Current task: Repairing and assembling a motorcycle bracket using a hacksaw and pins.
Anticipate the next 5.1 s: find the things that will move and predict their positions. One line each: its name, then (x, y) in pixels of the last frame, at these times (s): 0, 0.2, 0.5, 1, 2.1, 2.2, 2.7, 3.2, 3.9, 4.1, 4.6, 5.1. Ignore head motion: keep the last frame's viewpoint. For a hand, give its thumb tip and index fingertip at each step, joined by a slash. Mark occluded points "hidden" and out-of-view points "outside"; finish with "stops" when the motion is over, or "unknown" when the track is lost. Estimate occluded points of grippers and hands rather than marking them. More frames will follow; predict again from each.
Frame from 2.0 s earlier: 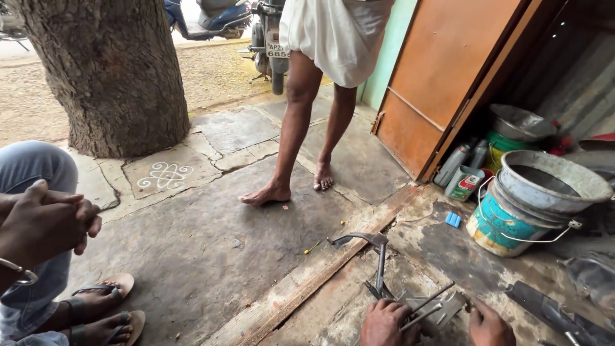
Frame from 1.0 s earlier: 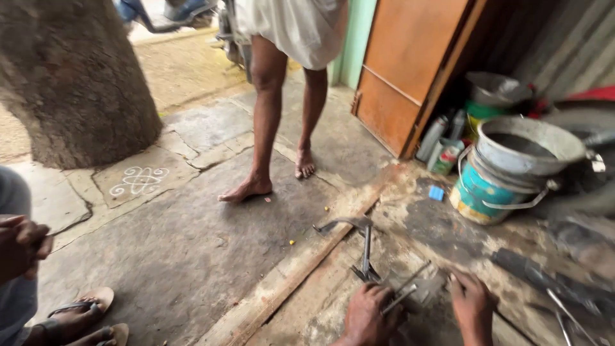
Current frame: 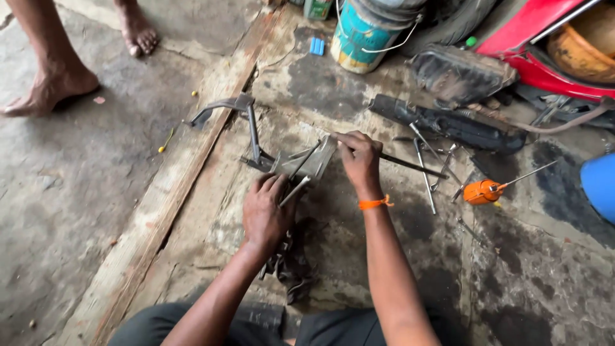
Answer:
green and black hacksaw blade: (396, 161) (394, 174) (376, 197) hidden (374, 239) (374, 231) (373, 236) (371, 231) (374, 213) (375, 215) (385, 205) (388, 204)
right hand: (342, 145)/(338, 138) (339, 152)/(334, 143) (331, 163)/(328, 154) (329, 171)/(329, 163) (329, 173)/(331, 168) (330, 177)/(330, 170) (330, 179)/(331, 174) (331, 178)/(331, 172) (335, 170)/(334, 165) (331, 176)/(329, 171) (336, 168)/(337, 165) (329, 169)/(327, 163)

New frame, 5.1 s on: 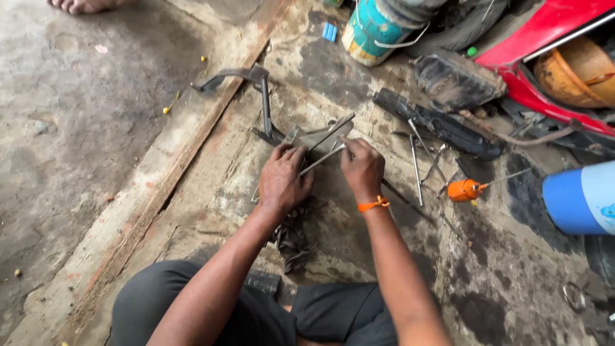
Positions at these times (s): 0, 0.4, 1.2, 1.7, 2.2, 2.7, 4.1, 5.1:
grey metal engine casing with long studs and bracket: (305, 149) (297, 151) (303, 153) (308, 150) (313, 152) (313, 152) (330, 184) (326, 182)
green and black hacksaw blade: (392, 189) (358, 203) (299, 226) (314, 215) (318, 214) (323, 212) (439, 300) (439, 300)
dirty grey rag: (293, 242) (293, 242) (293, 242) (293, 242) (293, 242) (293, 242) (292, 226) (324, 214)
left hand: (309, 171)/(300, 147) (307, 172)/(299, 148) (313, 172)/(300, 147) (313, 171)/(300, 148) (312, 172)/(304, 151) (305, 173)/(299, 147) (293, 178)/(286, 164) (296, 188)/(279, 165)
right hand: (341, 151)/(340, 145) (333, 157)/(337, 151) (324, 162)/(315, 157) (326, 151)/(320, 154) (322, 154)/(319, 159) (325, 149)/(322, 155) (288, 237)/(290, 226) (336, 213)/(340, 186)

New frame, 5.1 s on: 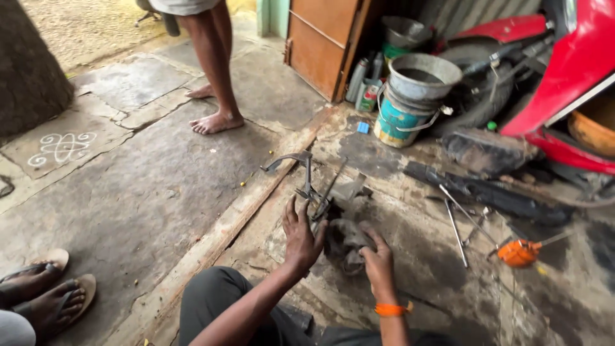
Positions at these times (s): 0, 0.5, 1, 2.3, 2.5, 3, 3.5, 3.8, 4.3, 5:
grey metal engine casing with long studs and bracket: (329, 204) (327, 216) (327, 216) (327, 216) (327, 216) (327, 216) (326, 193) (323, 189) (331, 202) (324, 203)
green and black hacksaw blade: (413, 298) (413, 298) (413, 298) (413, 298) (413, 298) (422, 301) (346, 210) (355, 226) (348, 218) (352, 230)
dirty grey rag: (346, 245) (297, 258) (338, 296) (297, 266) (269, 242) (291, 291) stops
left hand: (324, 224)/(311, 206) (288, 245)/(293, 247) (346, 301)/(346, 284) (292, 251)/(295, 256) (272, 220)/(268, 235) (305, 244)/(297, 225) (342, 207)/(342, 198) (344, 207)/(338, 207) (339, 223)/(331, 206) (332, 216)/(330, 208)
right hand: (363, 251)/(367, 227) (298, 272)/(296, 258) (326, 286)/(331, 274) (312, 286)/(313, 265) (359, 289)/(353, 284) (391, 288)/(387, 280) (371, 224)/(376, 214) (375, 226)/(376, 221) (370, 234)/(369, 223) (356, 231)/(356, 222)

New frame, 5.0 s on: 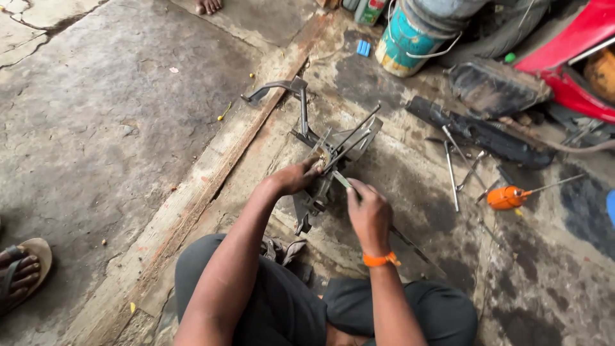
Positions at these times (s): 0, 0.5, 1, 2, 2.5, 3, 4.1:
grey metal engine casing with long studs and bracket: (325, 165) (315, 176) (301, 173) (307, 173) (323, 171) (324, 175) (316, 179)
green and black hacksaw blade: (384, 223) (363, 260) (338, 277) (273, 224) (233, 210) hidden (236, 171)
left hand: (322, 171)/(317, 160) (290, 215)/(271, 213) (292, 213)/(281, 201) (292, 171)/(289, 181) (288, 159)/(286, 151) (282, 182)/(287, 178) (278, 175)/(278, 170)
right hand: (351, 192)/(351, 182) (339, 194)/(339, 183) (330, 203)/(329, 193) (314, 194)/(314, 192) (319, 209)/(320, 198) (309, 232)/(309, 227) (304, 233)/(304, 228)

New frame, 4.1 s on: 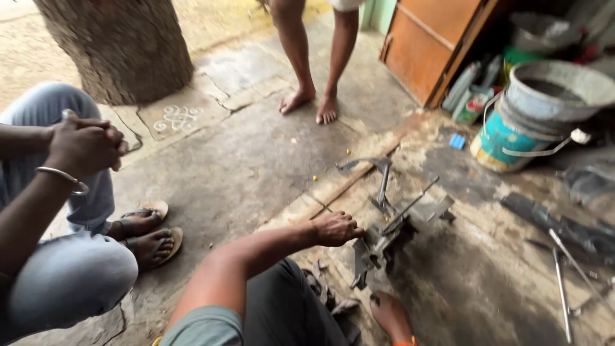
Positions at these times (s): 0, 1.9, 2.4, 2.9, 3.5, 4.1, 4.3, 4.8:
grey metal engine casing with long studs and bracket: (386, 238) (383, 230) (386, 233) (389, 237) (393, 230) (394, 225) (391, 225) (397, 221)
green and black hacksaw blade: (319, 204) hidden hidden hidden (426, 319) (416, 248) (429, 279) (443, 317)
left hand: (356, 232)/(357, 227) (358, 227)/(357, 223) (361, 210)/(369, 206) (387, 246)/(381, 216) (388, 225)/(376, 229) (384, 226)/(373, 229) (382, 229)/(375, 232) (386, 230)/(379, 225)

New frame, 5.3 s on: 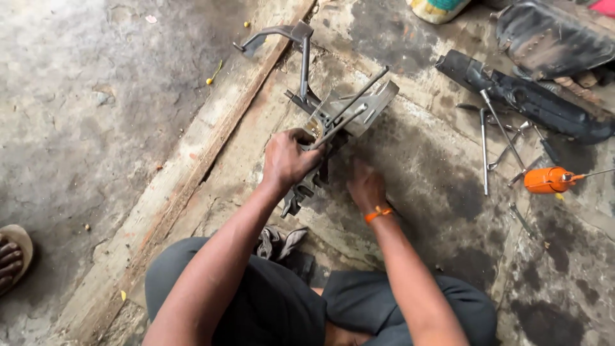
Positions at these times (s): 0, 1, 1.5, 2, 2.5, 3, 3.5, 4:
right hand: (347, 170)/(345, 163) (349, 174)/(351, 172) (339, 173)/(340, 167) (338, 172)/(336, 167) (337, 180)/(335, 171) (337, 173)/(334, 165) (340, 174)/(342, 173) (342, 188)/(342, 183)

